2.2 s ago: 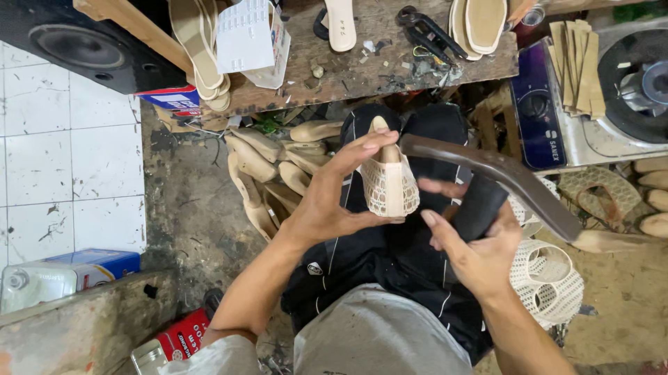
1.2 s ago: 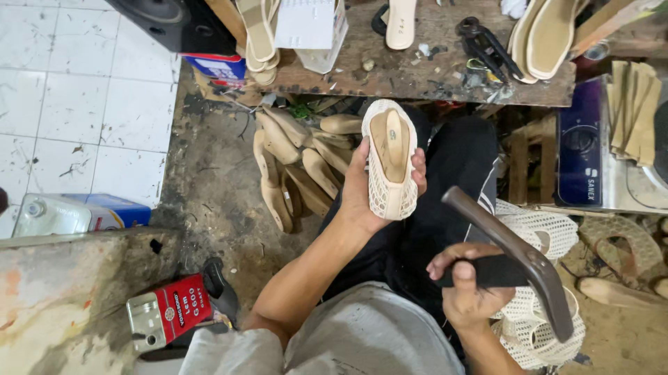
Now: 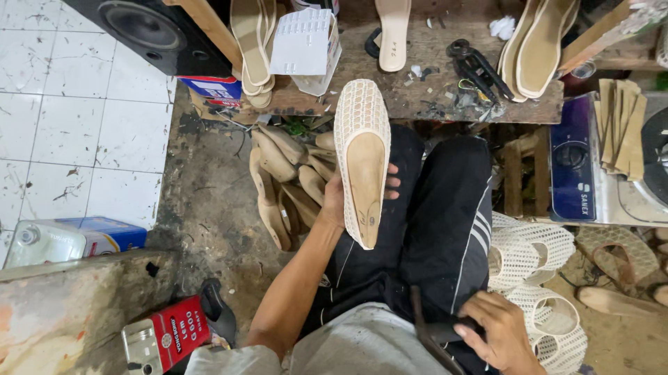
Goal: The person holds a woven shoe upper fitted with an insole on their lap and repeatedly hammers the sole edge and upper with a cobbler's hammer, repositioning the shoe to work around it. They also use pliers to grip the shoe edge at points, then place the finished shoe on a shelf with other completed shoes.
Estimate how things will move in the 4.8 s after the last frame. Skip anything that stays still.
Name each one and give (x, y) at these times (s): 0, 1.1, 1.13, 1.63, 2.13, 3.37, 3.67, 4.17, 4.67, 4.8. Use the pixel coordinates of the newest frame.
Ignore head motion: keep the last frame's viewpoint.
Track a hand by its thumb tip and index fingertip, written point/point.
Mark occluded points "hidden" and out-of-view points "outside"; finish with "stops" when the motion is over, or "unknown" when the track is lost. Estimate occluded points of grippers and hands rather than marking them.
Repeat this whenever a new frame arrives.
cream woven shoe on a last: (363, 161) (432, 182) (433, 180) (422, 164) (432, 161) (448, 166) (441, 163) (437, 160) (445, 160) (445, 158)
black-handled cobbler's hammer: (447, 333) (453, 317) (453, 317) (453, 317) (453, 317) (453, 317) (453, 317) (453, 317) (598, 295) (511, 265)
flat tan shank strip: hidden hidden hidden (634, 130) outside outside (440, 150) (438, 160) (444, 158) (444, 157)
left hand: (338, 157)/(385, 153) (434, 204)/(445, 165) (424, 200)/(432, 164) (366, 146)/(369, 134) (369, 130)/(381, 123) (381, 135)/(400, 131) (380, 132)/(401, 130) (398, 146)/(393, 129) stops
right hand: (454, 322)/(464, 311) (450, 236)/(452, 240) (454, 236)/(456, 239) (633, 136)/(642, 135) outside (631, 159)/(655, 138) (467, 172)/(471, 147) (459, 261)/(466, 230) (500, 270)/(528, 253) (467, 256)/(499, 234)

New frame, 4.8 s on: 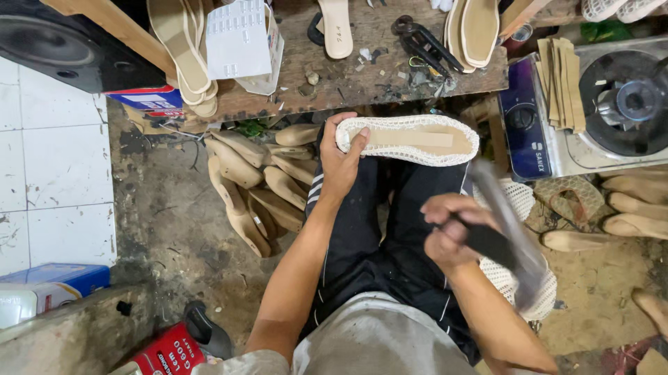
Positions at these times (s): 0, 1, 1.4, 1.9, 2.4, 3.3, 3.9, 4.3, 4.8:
cream woven shoe on a last: (408, 140) (401, 137) (402, 136) (406, 134) (403, 134) (407, 133) (401, 132) (404, 134) (410, 124)
black-handled cobbler's hammer: (491, 242) (471, 177) (480, 167) (391, 162) (425, 169) (409, 191) (466, 167) (561, 178) (480, 203)
flat tan shank strip: (407, 139) (397, 134) (397, 132) (407, 132) (393, 134) (405, 130) (395, 129) (400, 129) (403, 121)
left hand: (364, 131)/(355, 117) (357, 129)/(347, 112) (373, 150)/(348, 113) (378, 150)/(350, 116) (377, 149)/(350, 118) (375, 147)/(352, 111) (373, 152)/(347, 116) (380, 156)/(380, 111) (383, 152)/(385, 95)
right hand: (447, 238)/(474, 211) (456, 181)/(452, 189) (452, 181)/(453, 184) (383, 175)/(389, 166) (398, 163)/(397, 161) (390, 183)/(397, 177) (453, 172)/(452, 181) (517, 189)/(508, 186) (450, 206)/(445, 211)

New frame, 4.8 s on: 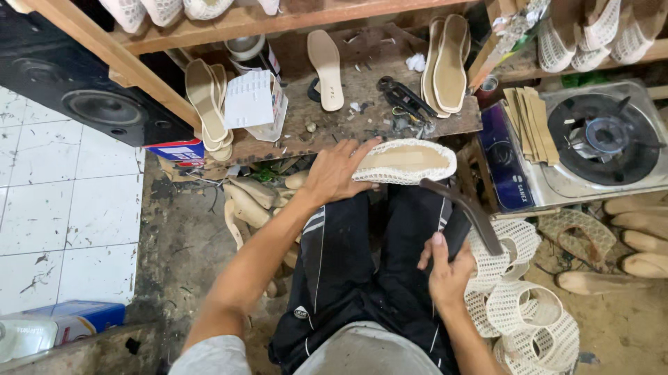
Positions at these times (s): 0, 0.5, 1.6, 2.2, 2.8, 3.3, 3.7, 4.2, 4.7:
cream woven shoe on a last: (395, 161) (335, 141) (350, 159) (416, 215) (401, 242) (387, 223) (400, 185) (432, 195) (432, 184)
black-handled cobbler's hammer: (457, 226) (543, 294) (425, 331) (436, 302) stops
flat tan shank strip: (388, 159) hidden hidden (418, 236) (404, 261) (374, 238) hidden hidden hidden
left hand: (372, 187)/(371, 138) (313, 145)/(356, 147) (327, 184)/(366, 179) (410, 198)/(403, 154) (370, 171)/(401, 166) (335, 170)/(356, 149) (385, 200)/(395, 181) (411, 202)/(425, 190) (412, 193)/(425, 182)
right hand: (436, 234)/(434, 240) (516, 290)/(481, 268) (456, 294)/(461, 291) (437, 249)/(402, 248) (435, 259)/(397, 257) (423, 244)/(391, 230) (400, 250)/(421, 210) (420, 259)/(457, 219) (434, 264)/(464, 236)

